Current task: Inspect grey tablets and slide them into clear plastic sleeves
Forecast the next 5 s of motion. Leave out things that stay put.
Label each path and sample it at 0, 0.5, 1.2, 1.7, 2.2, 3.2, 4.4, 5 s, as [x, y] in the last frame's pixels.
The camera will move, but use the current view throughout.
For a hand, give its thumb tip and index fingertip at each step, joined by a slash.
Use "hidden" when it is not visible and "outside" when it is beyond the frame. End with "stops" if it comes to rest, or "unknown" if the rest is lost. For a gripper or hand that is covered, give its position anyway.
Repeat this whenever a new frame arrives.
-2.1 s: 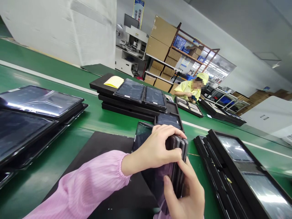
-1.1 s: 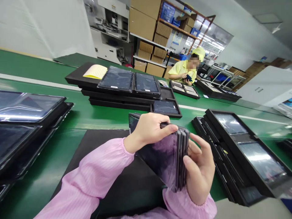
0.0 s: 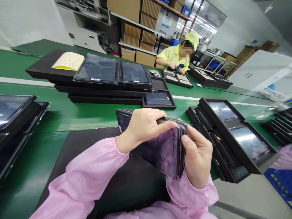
stack of grey tablets in clear sleeves: [155, 148] [155, 145] [157, 141] [160, 143] [161, 149] [161, 149] stops
left hand: [182, 121]/[162, 127] [182, 115]/[164, 124] [182, 107]/[162, 122] [190, 116]/[168, 127] [194, 132]/[173, 134] [195, 130]/[174, 134] [194, 121]/[168, 131] [186, 117]/[170, 128]
right hand: [180, 135]/[175, 121] [182, 137]/[178, 119] [183, 126]/[176, 116] [186, 135]/[184, 123] [194, 147]/[186, 139] [194, 145]/[185, 138] [191, 130]/[187, 141] [186, 135]/[184, 123]

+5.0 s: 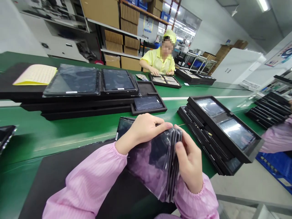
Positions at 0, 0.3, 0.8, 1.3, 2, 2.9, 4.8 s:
stack of grey tablets in clear sleeves: [150, 158] [150, 165] [154, 164] [154, 159] [113, 169] [89, 189] [85, 197]
small stack of sleeved grey tablets: hidden hidden hidden hidden [147, 156] [169, 152] [170, 174]
left hand: [174, 121]/[160, 134] [172, 146]/[166, 129] [176, 151]/[166, 134] [178, 148]/[168, 134] [100, 112]/[112, 124] [125, 153]/[116, 161] [84, 125]/[95, 133]
right hand: [176, 140]/[173, 127] [169, 147]/[178, 126] [175, 153]/[185, 134] [177, 151]/[185, 135] [172, 147]/[171, 139] [188, 146]/[183, 150] [115, 179]/[122, 143]

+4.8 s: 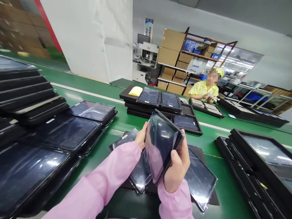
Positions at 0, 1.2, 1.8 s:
left hand: [149, 121]/[152, 127] [142, 122]/[145, 126] [142, 123]/[145, 126]
right hand: [172, 149]/[180, 132] [188, 149]/[188, 137] [189, 152]/[187, 137]

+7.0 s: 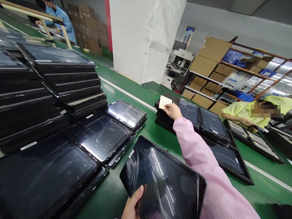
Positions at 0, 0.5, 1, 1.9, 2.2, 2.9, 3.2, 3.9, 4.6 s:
grey tablet in clear sleeve: hidden hidden [164, 180] [163, 180] [163, 180] [164, 180] [164, 180] [168, 188] outside
right hand: [162, 109]/[163, 106] [161, 108]/[163, 106] [160, 110]/[161, 107] [160, 112]/[161, 109] [159, 111]/[160, 108] [160, 109]/[162, 106] [160, 109]/[161, 106] [173, 104]/[174, 108] outside

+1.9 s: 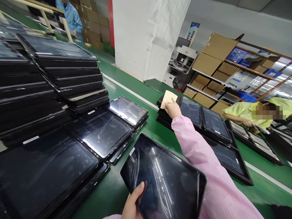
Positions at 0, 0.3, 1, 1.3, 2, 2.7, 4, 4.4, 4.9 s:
grey tablet in clear sleeve: [164, 178] [164, 178] [165, 178] [165, 178] [169, 186] outside outside outside outside
left hand: [146, 181]/[147, 180] [145, 181]/[147, 179] [146, 181]/[146, 180] [146, 181]/[146, 178] [150, 179]/[150, 174] outside/[176, 171] outside outside outside
right hand: [162, 110]/[163, 107] [161, 109]/[162, 106] [162, 107]/[164, 104] [162, 107]/[163, 104] [176, 103]/[177, 106] outside outside outside outside

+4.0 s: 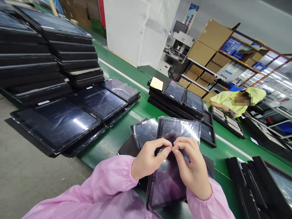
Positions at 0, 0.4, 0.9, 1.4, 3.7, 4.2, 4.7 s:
grey tablet in clear sleeve: [171, 164] [169, 164] [171, 162] [169, 162] [172, 143] [163, 144] [169, 142]
left hand: [169, 147]/[171, 154] [169, 145]/[172, 151] [170, 145]/[173, 148] [169, 144]/[170, 149] unknown
right hand: [177, 148]/[173, 151] [177, 145]/[169, 147] [180, 144]/[177, 147] [175, 144]/[170, 147] [205, 153]/[196, 157] [200, 154]/[193, 158] [194, 151]/[194, 146]

